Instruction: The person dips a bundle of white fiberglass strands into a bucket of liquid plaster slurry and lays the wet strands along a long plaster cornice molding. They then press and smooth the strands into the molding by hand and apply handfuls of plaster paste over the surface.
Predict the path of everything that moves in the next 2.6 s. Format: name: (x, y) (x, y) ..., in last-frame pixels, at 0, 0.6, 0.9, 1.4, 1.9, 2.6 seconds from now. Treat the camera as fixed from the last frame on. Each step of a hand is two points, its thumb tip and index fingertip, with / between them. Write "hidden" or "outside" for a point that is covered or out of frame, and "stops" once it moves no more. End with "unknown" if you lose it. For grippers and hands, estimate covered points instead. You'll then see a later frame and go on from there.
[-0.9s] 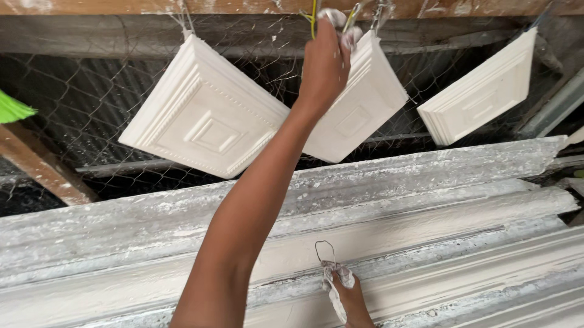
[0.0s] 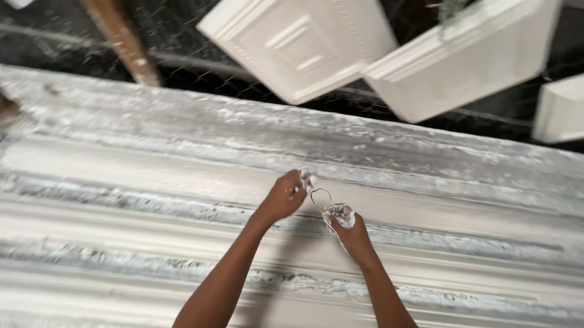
bent wire hook: (321, 198) (211, 218) (124, 210) (33, 201) (16, 191) hidden
left hand: (309, 186)/(308, 183) (194, 236)/(192, 233) (116, 221)/(107, 210) (10, 220)/(17, 210) outside (23, 161)/(28, 159)
right hand: (330, 216)/(331, 211) (220, 210)/(224, 202) (130, 211)/(134, 202) (48, 199)/(57, 190) (39, 195)/(49, 185) (48, 185)/(61, 162)

